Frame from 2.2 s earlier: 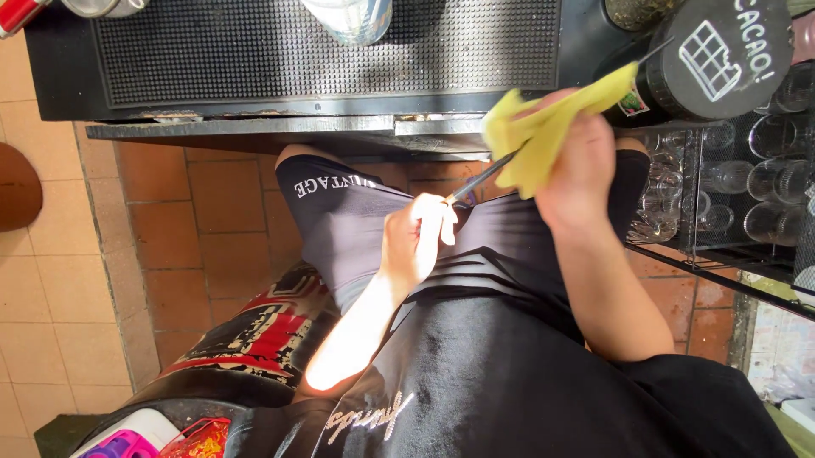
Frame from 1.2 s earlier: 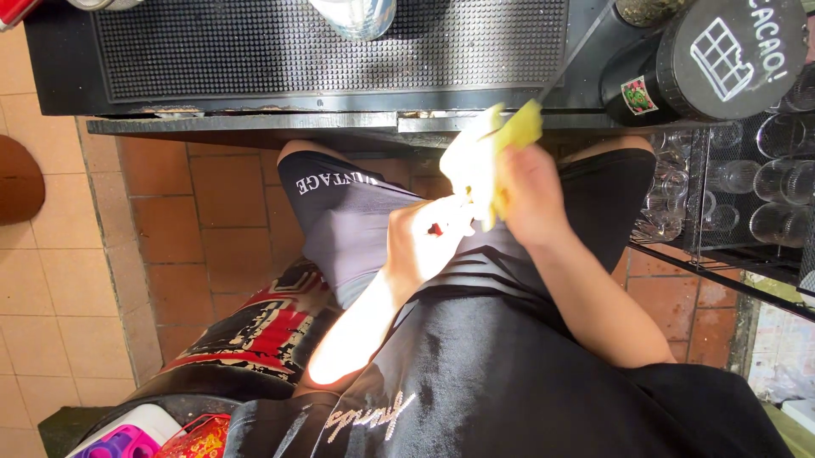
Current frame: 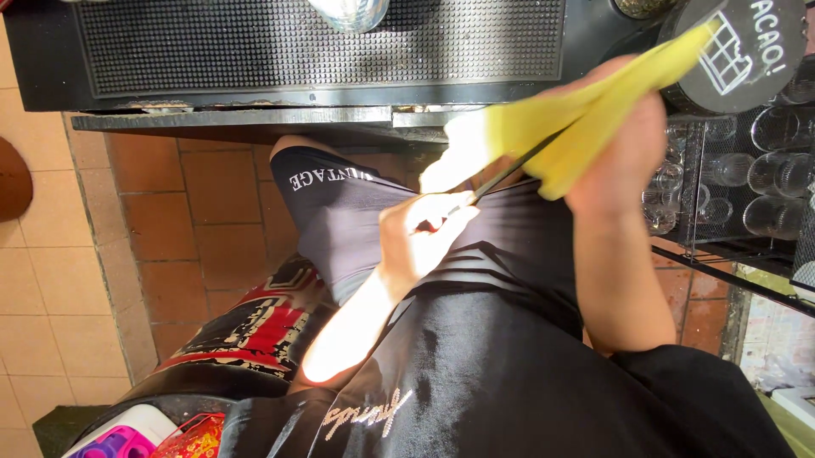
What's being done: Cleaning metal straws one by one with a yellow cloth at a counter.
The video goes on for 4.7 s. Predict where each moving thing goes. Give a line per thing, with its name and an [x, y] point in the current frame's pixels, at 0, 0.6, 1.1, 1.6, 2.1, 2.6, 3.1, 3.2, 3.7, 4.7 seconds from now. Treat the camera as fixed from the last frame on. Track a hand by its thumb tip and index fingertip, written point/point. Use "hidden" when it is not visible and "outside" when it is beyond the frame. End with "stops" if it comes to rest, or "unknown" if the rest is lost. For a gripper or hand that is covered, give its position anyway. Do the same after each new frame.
yellow cloth: [567, 121] [464, 183] [617, 112] [482, 191] [449, 240] [460, 238] [438, 230] [443, 231] [458, 244] [450, 252]
long black metal straw: [550, 139] [520, 115] [549, 152] [513, 116] [409, 207] [400, 203] [412, 209] [367, 199] [386, 212] [404, 224]
left hand: [469, 211]/[463, 194] [464, 209]/[455, 197] [462, 224]/[481, 229] [453, 233]/[451, 218] [349, 166]/[354, 151] [343, 176]/[336, 167] [361, 180]/[353, 184] [310, 169]/[300, 169] [340, 187]/[335, 186] [356, 191]/[353, 197]
right hand: [628, 92]/[599, 88] [484, 174]/[466, 176] [655, 72]/[628, 95] [500, 169]/[476, 172] [443, 252]/[428, 240] [465, 240]/[466, 247] [441, 229]/[450, 253] [449, 232]/[458, 252] [453, 241]/[461, 256] [456, 246]/[453, 263]

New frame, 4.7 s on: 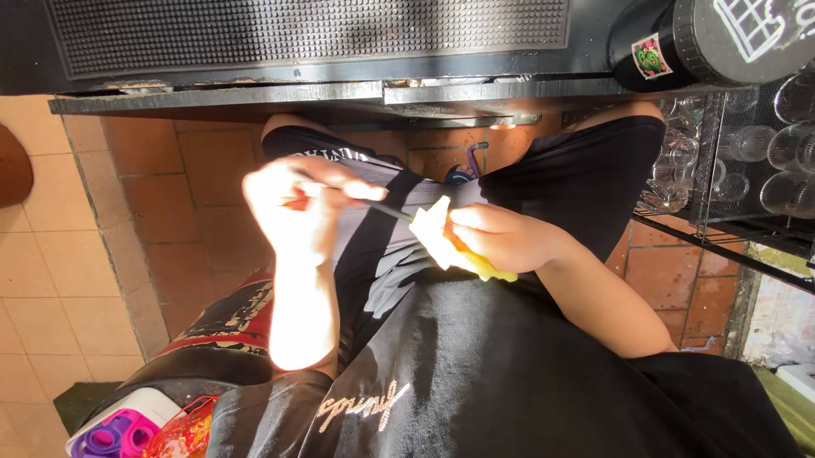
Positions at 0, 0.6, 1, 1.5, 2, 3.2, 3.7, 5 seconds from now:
yellow cloth: [448, 242] [451, 242] [450, 238] [475, 264] [443, 243] [468, 265] [438, 215] [460, 232]
long black metal straw: [397, 215] [337, 196] [428, 206] [358, 216] [419, 214] [371, 222] [424, 187] [393, 192]
left hand: [345, 182]/[342, 187] [259, 178]/[260, 164] [419, 193]/[409, 192] [283, 190]/[284, 179] [402, 203]/[385, 198] [297, 181]/[294, 176] [403, 179]/[396, 178] [329, 141]/[344, 151]
right hand: [455, 235]/[452, 253] [461, 234]/[450, 236] [436, 224]/[447, 253] [472, 253]/[469, 278] [446, 242]/[432, 252] [469, 258]/[471, 272] [441, 220]/[435, 223] [451, 223]/[452, 243]

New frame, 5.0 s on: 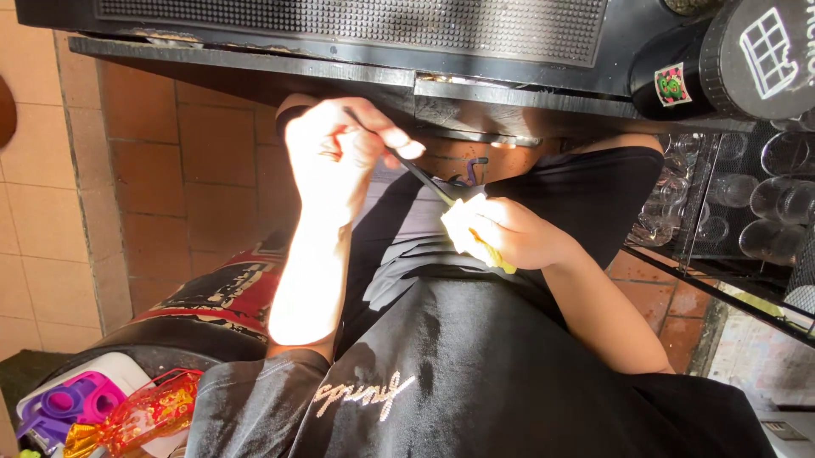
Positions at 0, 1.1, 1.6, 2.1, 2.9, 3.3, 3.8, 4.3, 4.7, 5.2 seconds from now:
yellow cloth: [471, 232] [462, 187] [485, 228] [455, 206] [460, 218] [467, 218] [583, 150] [646, 137] [542, 165] [555, 131]
long black metal straw: [423, 178] [444, 151] [404, 170] [427, 172] [409, 174] [453, 188] [556, 158] [578, 145] [586, 119] [576, 111]
left hand: [371, 119]/[380, 132] [420, 130]/[421, 122] [346, 134]/[343, 124] [393, 152]/[373, 137] [355, 126]/[352, 131] [432, 163]/[417, 161] [466, 214]/[443, 194] [466, 209]/[468, 218] [469, 198]/[476, 200] [475, 211]/[476, 224]
right hand: [464, 222]/[461, 242] [455, 189]/[447, 191] [486, 227]/[502, 250] [474, 197]/[454, 188] [464, 221]/[442, 216] [462, 225]/[452, 229] [683, 114]/[612, 128] [722, 88]/[682, 105] [585, 138]/[551, 129] [594, 112]/[557, 103]

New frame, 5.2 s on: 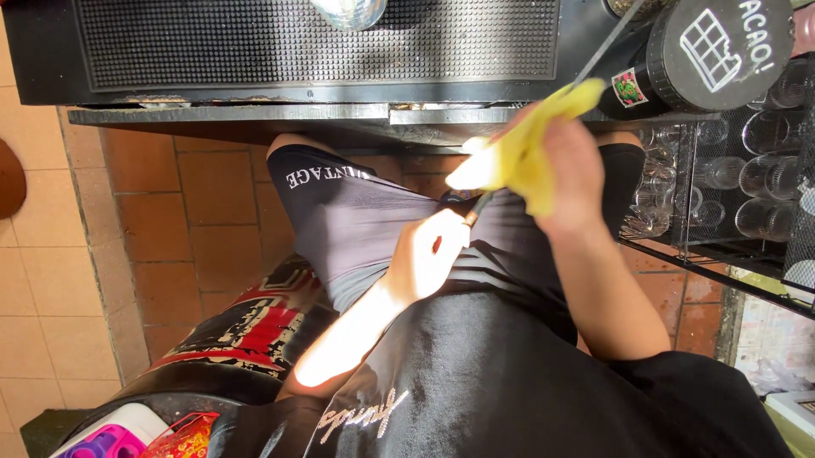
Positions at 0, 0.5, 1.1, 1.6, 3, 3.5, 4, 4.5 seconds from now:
yellow cloth: [525, 146] [480, 170] [622, 82] [503, 151] [507, 189] [643, 121] [490, 192] [636, 124]
long black metal straw: [545, 125] [527, 117] [570, 136] [536, 122] [559, 124] [571, 153] [556, 140] [568, 159]
left hand: [460, 228]/[462, 240] [450, 208]/[452, 215] [473, 230]/[464, 238] [459, 217]/[464, 210] [467, 216]/[453, 223] [443, 215]/[447, 224] [443, 212]/[450, 226] [458, 226]/[454, 221]
right hand: [558, 126]/[523, 120] [505, 164]/[486, 168] [673, 57]/[632, 48] [535, 139]/[511, 129] [550, 153]/[528, 172] [701, 88]/[686, 108] [524, 176]/[496, 169] [683, 105]/[643, 102]

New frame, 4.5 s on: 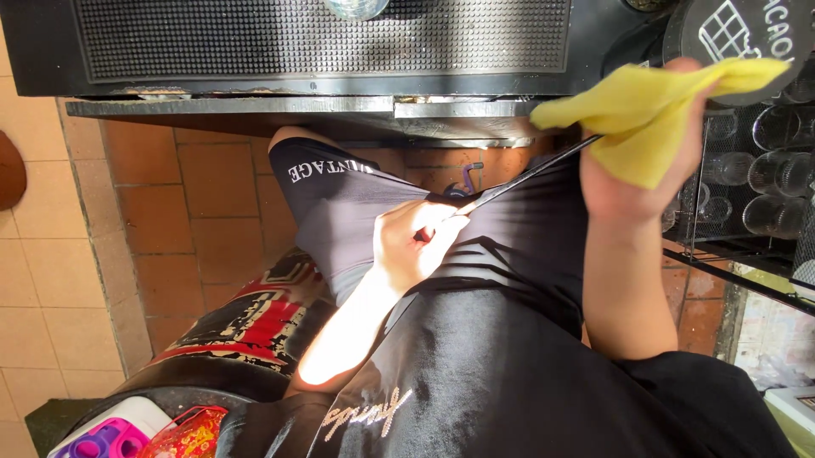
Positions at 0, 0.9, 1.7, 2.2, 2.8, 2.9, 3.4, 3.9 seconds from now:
yellow cloth: [647, 112] [603, 108] [622, 115] [483, 203] [489, 200] [474, 205] [596, 116] [519, 152]
long black metal straw: [576, 149] [568, 140] [563, 155] [591, 133] [570, 122] [562, 117] [563, 147] [555, 125]
left hand: [460, 219]/[456, 214] [471, 221]/[455, 220] [464, 235]/[460, 255] [458, 224]/[471, 221] [462, 224]/[474, 239] [464, 225]/[477, 236] [470, 244]/[468, 241] [472, 232]/[473, 227]
right hand: [697, 91]/[655, 88] [649, 96]/[610, 79] [670, 73]/[665, 95] [522, 185]/[507, 193] [532, 177]/[518, 188] [501, 188]/[488, 193] [640, 87]/[613, 91] [562, 138]/[532, 127]

